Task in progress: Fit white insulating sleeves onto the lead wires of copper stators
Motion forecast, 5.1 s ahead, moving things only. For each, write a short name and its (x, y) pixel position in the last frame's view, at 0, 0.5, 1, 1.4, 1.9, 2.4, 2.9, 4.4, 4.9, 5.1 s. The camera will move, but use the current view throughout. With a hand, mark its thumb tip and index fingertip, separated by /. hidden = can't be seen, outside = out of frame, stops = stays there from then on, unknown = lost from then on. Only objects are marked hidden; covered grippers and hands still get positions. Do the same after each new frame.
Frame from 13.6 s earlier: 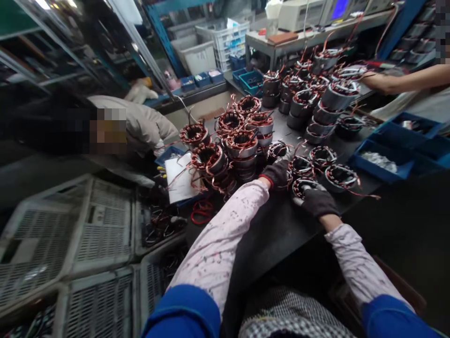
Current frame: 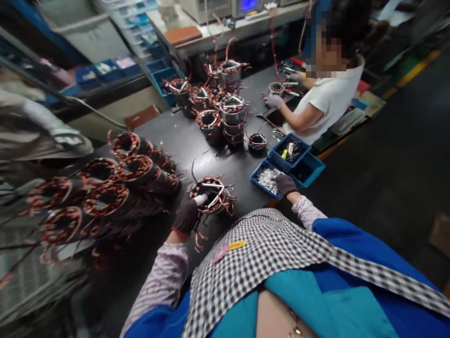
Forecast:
copper-wound stator with lead wires: hidden (212, 196) (212, 196) (212, 197) (207, 207) (213, 205) (211, 206) (213, 199) stops
thin black insulating sleeve: hidden hidden hidden (277, 168) (230, 186) (243, 181) (237, 184) hidden (239, 185) (236, 187)

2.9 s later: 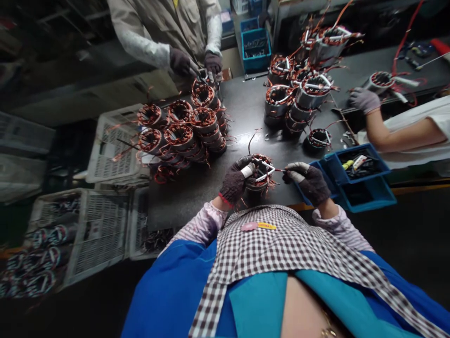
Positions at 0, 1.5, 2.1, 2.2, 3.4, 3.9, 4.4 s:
left hand: (262, 165)/(258, 159) (263, 166)/(257, 162) (265, 163)/(263, 163) (265, 165)/(262, 161) (256, 156)/(261, 158) (270, 170)/(266, 157) (281, 172)/(268, 156)
right hand: (283, 172)/(285, 170) (272, 174)/(272, 167) (285, 182)/(287, 180) (282, 188)/(283, 186) (286, 179)/(288, 179) (273, 187)/(275, 189) (295, 171)/(296, 164)

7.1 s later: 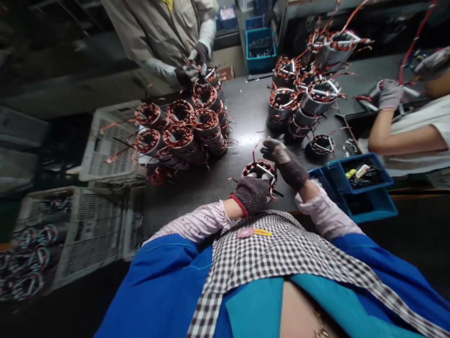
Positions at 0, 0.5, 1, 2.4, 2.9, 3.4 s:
copper-wound stator with lead wires: (259, 177) (224, 166) (208, 184) (206, 187) stops
left hand: (271, 193)/(269, 188) (228, 168)/(230, 161) (219, 177)/(218, 167) (252, 191)/(258, 184) (252, 191)/(258, 184) (252, 187)/(254, 182)
right hand: (259, 146)/(256, 142) (297, 161)/(290, 161) (263, 173)/(263, 171) (258, 172)/(262, 171) (258, 170)/(261, 172) (259, 168)/(262, 169)

